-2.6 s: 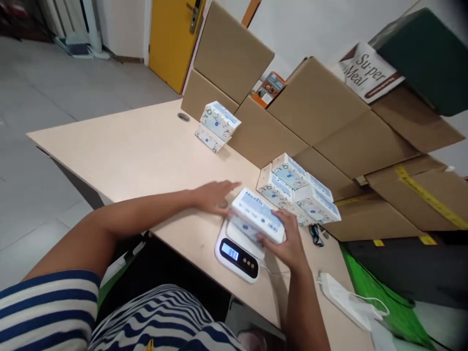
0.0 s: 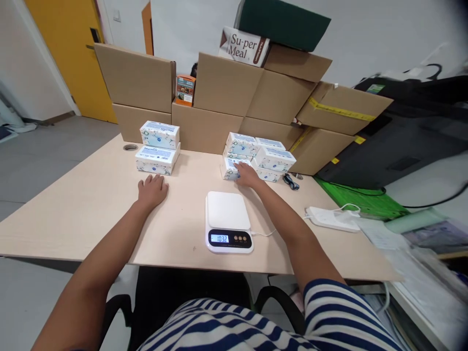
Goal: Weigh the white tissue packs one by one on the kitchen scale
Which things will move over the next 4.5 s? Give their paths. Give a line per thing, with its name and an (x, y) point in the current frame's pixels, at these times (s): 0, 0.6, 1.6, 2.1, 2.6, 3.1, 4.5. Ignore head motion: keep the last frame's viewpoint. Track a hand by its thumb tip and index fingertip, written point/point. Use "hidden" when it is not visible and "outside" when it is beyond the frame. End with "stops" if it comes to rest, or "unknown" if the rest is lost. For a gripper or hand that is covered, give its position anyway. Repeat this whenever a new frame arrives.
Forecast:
white Manhua tissue pack: (234, 169) hidden (231, 198) (232, 200) (236, 201) (240, 199) (240, 199)

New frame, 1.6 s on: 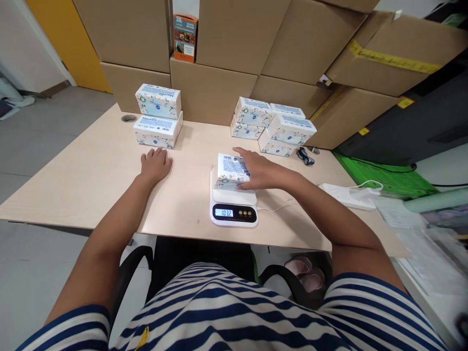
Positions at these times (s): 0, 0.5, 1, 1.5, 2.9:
white Manhua tissue pack: (234, 172) (235, 173) (239, 174) (244, 172) (244, 172)
right hand: (237, 189)/(229, 149) (236, 190)/(230, 152) (250, 177)/(268, 117) (287, 175)/(330, 147) (286, 181)/(295, 148)

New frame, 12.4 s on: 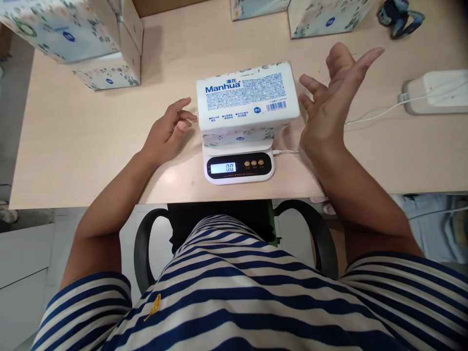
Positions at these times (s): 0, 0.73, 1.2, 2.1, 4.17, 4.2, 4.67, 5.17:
white Manhua tissue pack: (247, 103) (247, 103) (240, 109) (117, 114) (93, 93) stops
left hand: (184, 129)/(194, 100) (182, 128)/(194, 102) (196, 146)/(201, 113) (60, 88)/(59, 75) (93, 87)/(94, 82) (93, 87)/(94, 82) (98, 73)/(74, 68) (106, 88)/(95, 67)
right hand: (395, 37)/(327, 44) (390, 46)/(360, 23) (273, 138)/(270, 63) (138, 126)/(135, 95) unknown

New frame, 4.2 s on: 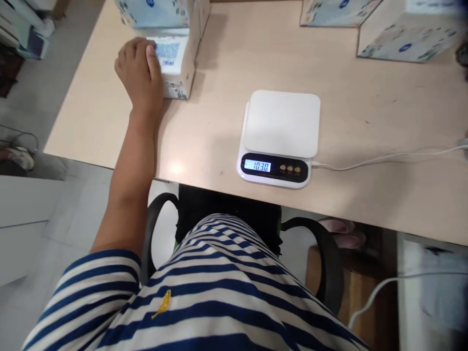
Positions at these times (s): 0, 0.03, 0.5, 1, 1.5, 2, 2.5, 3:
white Manhua tissue pack: (409, 31) (409, 31) (409, 31) (409, 31) (408, 12) (356, 53) (332, 53) (293, 102)
left hand: (154, 54)/(154, 50) (153, 55)/(154, 51) (165, 40)/(141, 32) (172, 56)/(165, 33) (169, 59)/(166, 44) (176, 62)/(168, 49) (179, 58)/(172, 52) (184, 63)/(185, 54)

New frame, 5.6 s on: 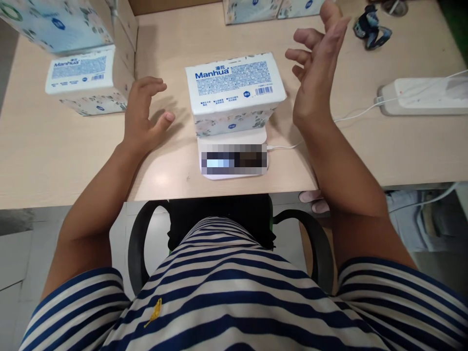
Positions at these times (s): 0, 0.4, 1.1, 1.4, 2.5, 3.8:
white Manhua tissue pack: (234, 93) (234, 93) (109, 25) (81, 69) (12, 40) outside
left hand: (175, 118)/(167, 91) (196, 132)/(182, 98) (52, 62)/outside (44, 68)/(5, 54) (11, 44)/outside outside

